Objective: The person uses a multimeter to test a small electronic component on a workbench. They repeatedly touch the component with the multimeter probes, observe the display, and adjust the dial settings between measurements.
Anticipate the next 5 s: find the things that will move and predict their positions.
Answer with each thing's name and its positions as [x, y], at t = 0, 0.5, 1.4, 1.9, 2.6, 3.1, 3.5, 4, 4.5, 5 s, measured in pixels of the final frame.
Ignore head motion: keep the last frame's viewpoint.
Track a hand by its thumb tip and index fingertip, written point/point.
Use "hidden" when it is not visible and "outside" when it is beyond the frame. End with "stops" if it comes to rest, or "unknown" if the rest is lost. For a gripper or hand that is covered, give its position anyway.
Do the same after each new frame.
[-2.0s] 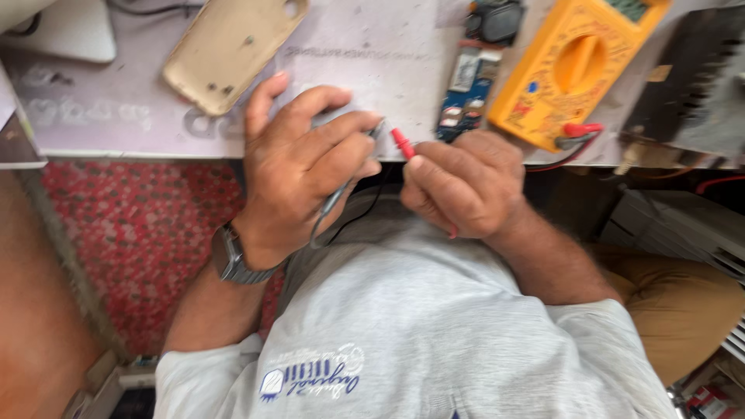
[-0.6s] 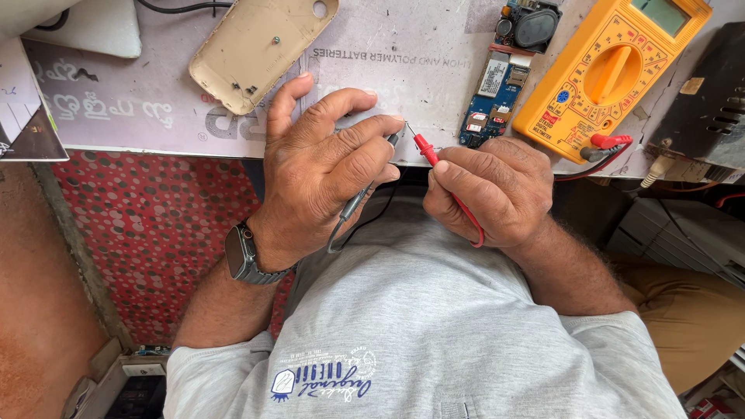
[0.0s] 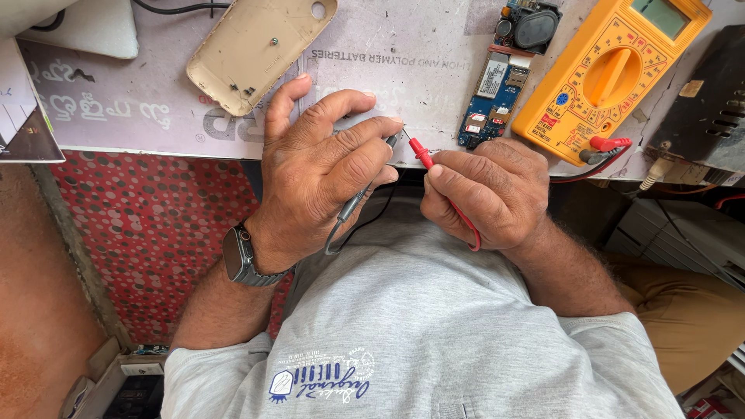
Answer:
red multimeter probe: [427, 161] [430, 158] [456, 177] [461, 176] [463, 174] [462, 172] [460, 172] stops
black multimeter probe: [360, 194] [362, 190] [381, 200] stops
left hand: [401, 171]/[392, 149] [404, 168]/[395, 146] [423, 185]/[414, 161] [425, 181]/[417, 157] stops
right hand: [418, 175]/[434, 171] [421, 172]/[435, 168] [448, 189]/[464, 186] [452, 189]/[469, 184] [455, 185]/[471, 181] [451, 184]/[471, 181] [450, 186]/[469, 181] [448, 187]/[467, 183] stops

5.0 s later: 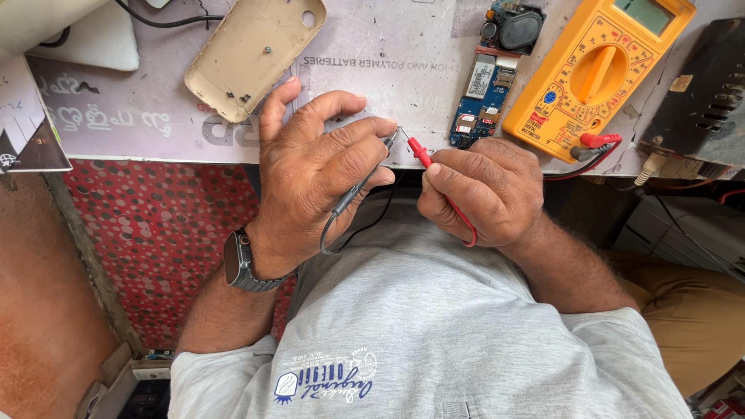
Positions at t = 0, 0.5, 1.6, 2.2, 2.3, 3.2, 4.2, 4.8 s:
red multimeter probe: [426, 161] [429, 160] [436, 167] [439, 172] [437, 174] [404, 140] [407, 126] [410, 139]
black multimeter probe: [355, 190] [351, 188] [359, 189] [358, 191] [357, 192] [338, 171] [334, 152] [334, 165]
left hand: [398, 174]/[386, 147] [391, 174]/[383, 152] [397, 180]/[394, 151] [396, 182]/[393, 155] [393, 185]/[390, 158] [379, 157]/[363, 129] [370, 143]/[362, 116] [371, 156]/[362, 130]
right hand: [416, 175]/[435, 170] [429, 173]/[443, 168] [440, 174]/[447, 180] [437, 185]/[449, 184] [435, 185]/[448, 185] [401, 157]/[412, 146] [405, 143]/[417, 133] [412, 151]/[420, 148]

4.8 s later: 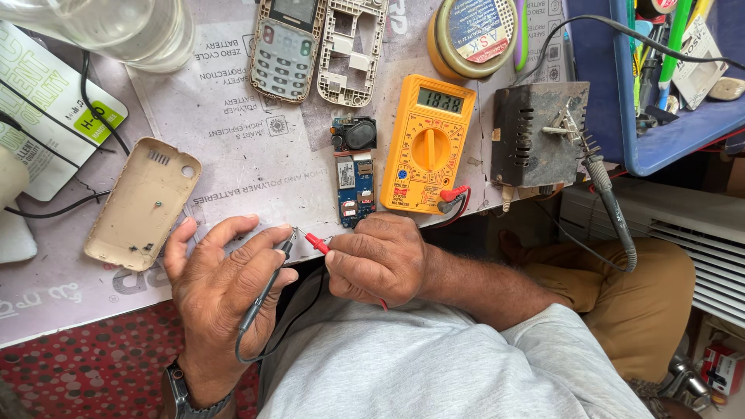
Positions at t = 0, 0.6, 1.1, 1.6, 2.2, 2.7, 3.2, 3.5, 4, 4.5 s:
red multimeter probe: [324, 248] [353, 311] outside outside outside outside outside outside [282, 377] [281, 285]
black multimeter probe: [264, 291] [283, 347] outside outside outside outside outside [430, 409] [416, 369] [365, 267]
left hand: [296, 271]/[281, 253] [313, 328]/[297, 317] outside outside outside outside outside outside [308, 352]/[290, 359] [305, 261]/[290, 259]
right hand: [330, 255]/[333, 255] [355, 314]/[363, 320] outside outside outside outside outside/[406, 408] [376, 411]/[381, 397] [378, 361]/[385, 344] [347, 256]/[353, 248]

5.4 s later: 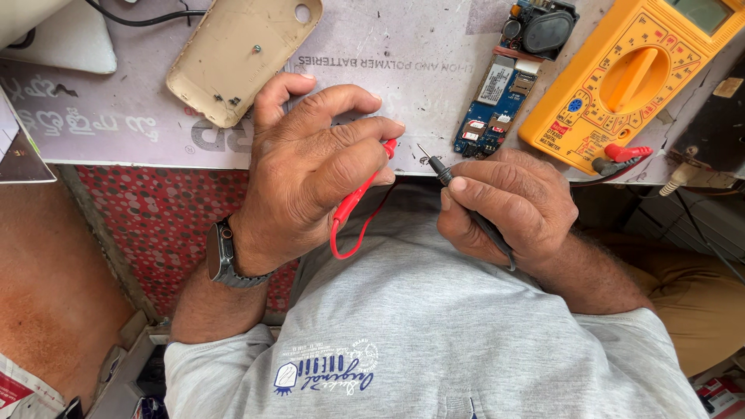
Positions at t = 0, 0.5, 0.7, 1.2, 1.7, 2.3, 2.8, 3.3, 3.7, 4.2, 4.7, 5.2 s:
red multimeter probe: [359, 190] [359, 203] [359, 205] [361, 205] [361, 205] [363, 204] [362, 204] [365, 203] [374, 201] [374, 202] [355, 209] [356, 216]
black multimeter probe: [468, 208] [464, 217] [464, 219] [465, 220] [463, 221] [462, 223] [461, 222] [458, 221] [465, 215] [463, 215] [451, 216] [455, 224]
left hand: [395, 175]/[382, 157] [400, 189]/[381, 172] [398, 187]/[385, 172] [400, 185]/[388, 168] [400, 188]/[384, 174] [401, 189]/[389, 170] [403, 188]/[390, 168] [403, 186]/[390, 170] [416, 190]/[400, 166] [416, 190]/[400, 168] [386, 200]/[394, 182] [389, 204]/[397, 193]
right hand: [442, 188]/[460, 183] [437, 192]/[453, 191] [438, 193]/[455, 193] [441, 194]/[455, 195] [438, 194]/[451, 196] [438, 193]/[450, 197] [436, 194]/[452, 195] [437, 193]/[449, 194] [438, 191]/[455, 191] [436, 191]/[451, 191] [427, 217]/[447, 202] [428, 216]/[451, 208]

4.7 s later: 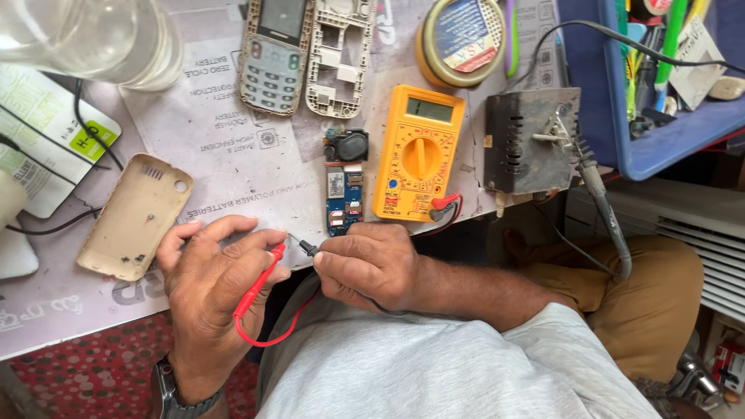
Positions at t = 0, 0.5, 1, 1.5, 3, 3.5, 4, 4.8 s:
red multimeter probe: [256, 285] [259, 290] [271, 277] [267, 268] stops
black multimeter probe: [332, 267] [337, 271] [341, 258] [342, 258] [352, 260] [352, 261] [354, 261] [342, 259]
left hand: [282, 272]/[278, 257] [286, 274]/[284, 264] [292, 264]/[275, 253] [299, 252]/[278, 240] [301, 254]/[279, 240] [300, 255]/[281, 241] [304, 252]/[281, 238] [291, 260]/[278, 243]
right hand: [319, 274]/[321, 257] [320, 273]/[326, 261] [327, 258]/[330, 248] [320, 249]/[326, 243] [331, 243]/[337, 242] [330, 245]/[336, 244] [332, 244]/[339, 243] [327, 262]/[330, 246]

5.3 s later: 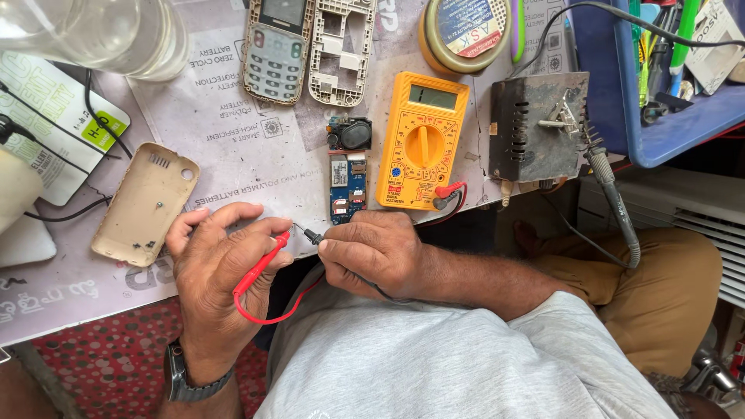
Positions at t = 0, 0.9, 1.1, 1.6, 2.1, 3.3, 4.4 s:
red multimeter probe: [258, 268] [258, 266] [263, 262] [264, 257] [264, 257] [262, 276] outside
black multimeter probe: [339, 261] [338, 261] [335, 253] [343, 252] [341, 252] [344, 270] [281, 333]
left hand: [290, 258]/[279, 241] [289, 254]/[284, 243] [290, 252]/[281, 244] [296, 240]/[275, 229] [296, 242]/[274, 229] [296, 265]/[280, 248] [229, 410]/outside
right hand: [323, 257]/[326, 245] [318, 258]/[325, 245] [324, 256]/[327, 243] [320, 241]/[327, 238] [319, 241]/[326, 238] [325, 271]/[332, 257] [256, 324]/[252, 331]

